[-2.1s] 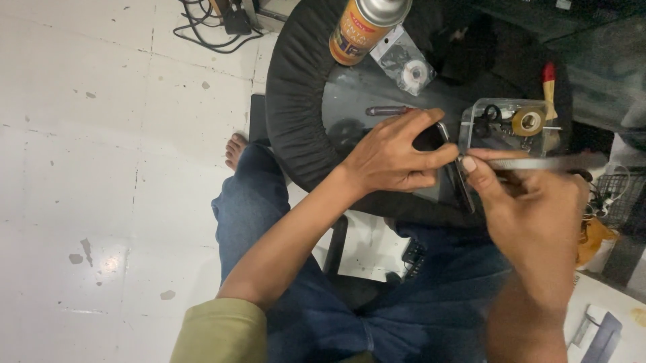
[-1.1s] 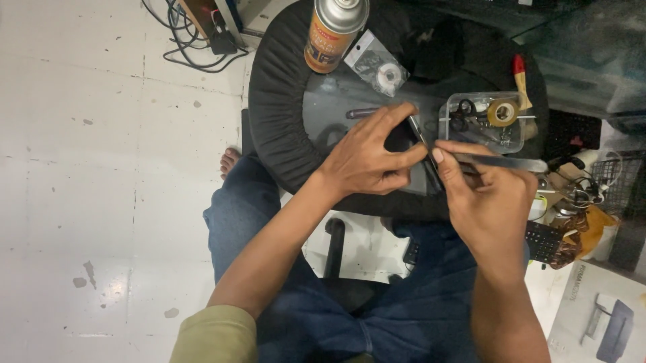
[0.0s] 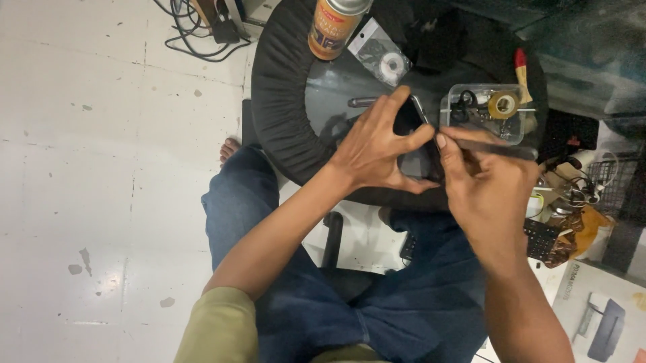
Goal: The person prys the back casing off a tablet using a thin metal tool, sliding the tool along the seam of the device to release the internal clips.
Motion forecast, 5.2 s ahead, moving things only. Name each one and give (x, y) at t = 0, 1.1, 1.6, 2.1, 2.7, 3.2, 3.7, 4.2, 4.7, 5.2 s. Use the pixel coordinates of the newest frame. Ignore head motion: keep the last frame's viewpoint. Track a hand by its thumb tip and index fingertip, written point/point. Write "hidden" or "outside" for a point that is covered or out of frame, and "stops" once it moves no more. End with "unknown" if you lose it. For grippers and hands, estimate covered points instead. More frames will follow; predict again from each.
flat metal pry tool: (487, 148) (502, 119) (454, 173) (501, 142) (492, 148) (499, 148) (477, 184) (531, 198) (506, 197) (495, 188)
left hand: (436, 181)/(428, 127) (440, 183)/(429, 132) (441, 180)/(434, 130) (444, 179)/(434, 130) (441, 184)/(435, 133) stops
right hand: (444, 136)/(442, 134) (448, 137)/(450, 128) (440, 149)/(436, 137) (448, 137)/(449, 135) (443, 141)/(444, 137) (444, 146)/(448, 135) (450, 161)/(450, 155) (506, 179)/(511, 171) (476, 173)/(483, 169) (460, 165)/(464, 158)

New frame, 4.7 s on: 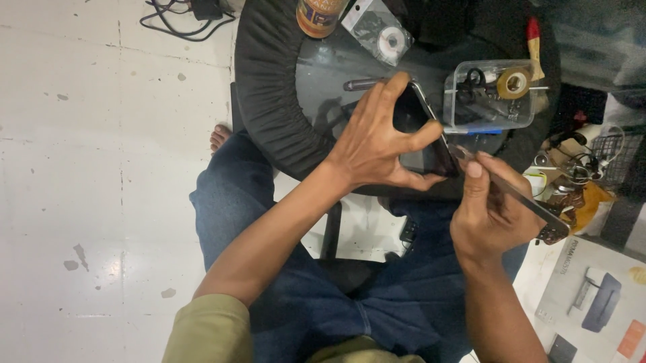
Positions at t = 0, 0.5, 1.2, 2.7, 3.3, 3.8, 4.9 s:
black tablet: (428, 131) (424, 131) (423, 131) (392, 136) (394, 139) (407, 138) (389, 145)
flat metal pry tool: (510, 190) (498, 183) (500, 159) (523, 148) hidden hidden hidden
clear-handled screwdriver: hidden hidden hidden hidden (488, 78) (488, 78) (495, 107)
black-handled scissors: (472, 85) (472, 85) (472, 85) (472, 85) (466, 107) (496, 133) (506, 129)
left hand: (445, 176)/(433, 125) (443, 171)/(431, 124) (442, 170)/(432, 122) (413, 183)/(372, 108) (410, 208)/(388, 130) (422, 195)/(410, 122) (412, 206)/(393, 137)
right hand: (477, 164)/(485, 159) (460, 157)/(464, 149) (454, 143)/(458, 146) (515, 164)/(496, 164) (461, 121)/(473, 99) (490, 150)/(483, 126) (495, 115)/(496, 98)

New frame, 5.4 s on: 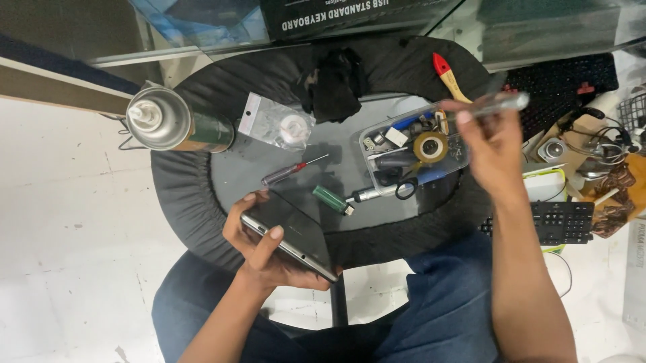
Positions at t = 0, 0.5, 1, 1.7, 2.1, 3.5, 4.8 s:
clear-handled screwdriver: (490, 108) (445, 124) (447, 128) (440, 135) (451, 151) (454, 162) (486, 136)
black-handled scissors: (401, 184) (401, 184) (401, 184) (401, 184) (401, 184) (407, 177) (412, 152)
clear plastic tool box: (412, 147) (412, 147) (412, 147) (412, 147) (412, 147) (412, 147) (415, 134)
white plug adapter: (397, 137) (397, 137) (397, 137) (397, 137) (404, 156) (407, 124) (407, 124)
right hand: (460, 114)/(472, 108) (434, 128)/(442, 120) (421, 140)/(439, 129) (418, 143)/(423, 131) (431, 160)/(430, 150) (436, 178)/(432, 169) (454, 140)/(458, 135)

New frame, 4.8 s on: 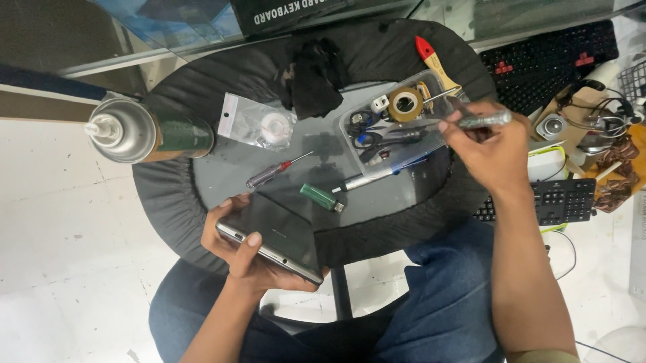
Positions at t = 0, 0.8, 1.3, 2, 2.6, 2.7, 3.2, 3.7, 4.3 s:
clear-handled screwdriver: (472, 121) (477, 109) (483, 109) (476, 120) (473, 109) (465, 115) (442, 122) (451, 115) (440, 118)
yellowish tape roll: (406, 104) (406, 104) (406, 104) (406, 104) (406, 104) (406, 104) (411, 129) (422, 124) (432, 119)
clear plastic tool box: (400, 123) (401, 127) (402, 142) (410, 144) stops
right hand: (442, 126)/(446, 121) (444, 111)/(453, 103) (450, 122)/(457, 115) (443, 130)/(444, 123) (448, 117)/(453, 113) (440, 125)/(444, 120) (417, 139)/(421, 117) (426, 126)/(433, 106) (417, 132)/(417, 119)

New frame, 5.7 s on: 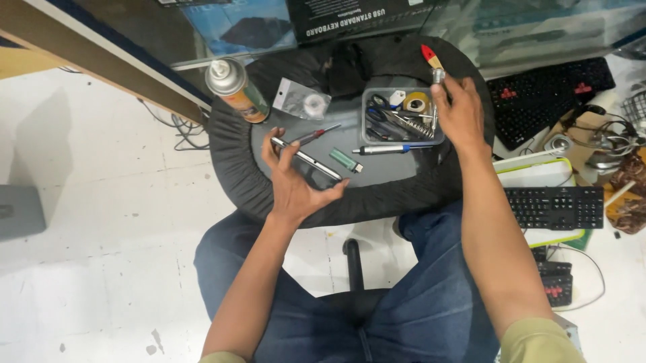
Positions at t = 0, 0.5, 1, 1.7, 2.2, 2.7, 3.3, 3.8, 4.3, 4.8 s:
black tablet: (307, 163) (304, 160) (301, 161) (321, 167) (322, 164) (324, 164) (325, 164) (327, 168) (329, 172) (323, 175)
flat metal pry tool: hidden hidden (464, 113) (412, 173) (413, 175) (414, 184) (413, 184) (395, 173) (364, 158) (358, 180)
clear-handled screwdriver: (436, 96) (444, 93) (451, 103) stops
left hand: (350, 182)/(297, 143) (344, 176)/(293, 140) (343, 178)/(292, 142) (365, 179)/(314, 154) (369, 185)/(316, 153) (371, 181)/(317, 151) (371, 181)/(315, 150) (367, 182)/(282, 153) (367, 184)/(291, 155) (353, 178)/(288, 157)
right hand: (436, 86)/(441, 79) (458, 90)/(459, 98) (454, 114)/(455, 113) (387, 170)/(408, 168) (394, 173)/(413, 173) (393, 176)/(413, 181) (390, 178)/(411, 183) (365, 173)/(386, 170) (334, 159)/(344, 156) (328, 174)/(336, 171)

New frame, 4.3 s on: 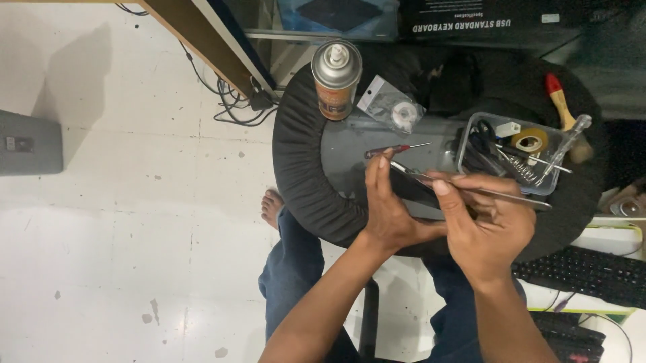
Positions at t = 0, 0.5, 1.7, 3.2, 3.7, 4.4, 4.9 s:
black tablet: (420, 192) (416, 196) (420, 201) (418, 198) (420, 196) (421, 198) (397, 192)
flat metal pry tool: (480, 191) (469, 215) (459, 195) (458, 191) (468, 199) (543, 208) hidden
left hand: (457, 214)/(384, 164) (447, 205)/(385, 167) (448, 218)/(386, 170) (452, 221)/(388, 168) (453, 219)/(391, 167) (456, 234)/(384, 165) (364, 161)/(342, 128)
right hand: (438, 182)/(454, 182) (426, 197)/(442, 198) (417, 185)/(432, 181) (409, 178)/(425, 179) (418, 177)/(442, 179) (503, 191)/(526, 191) (422, 225)/(432, 196)

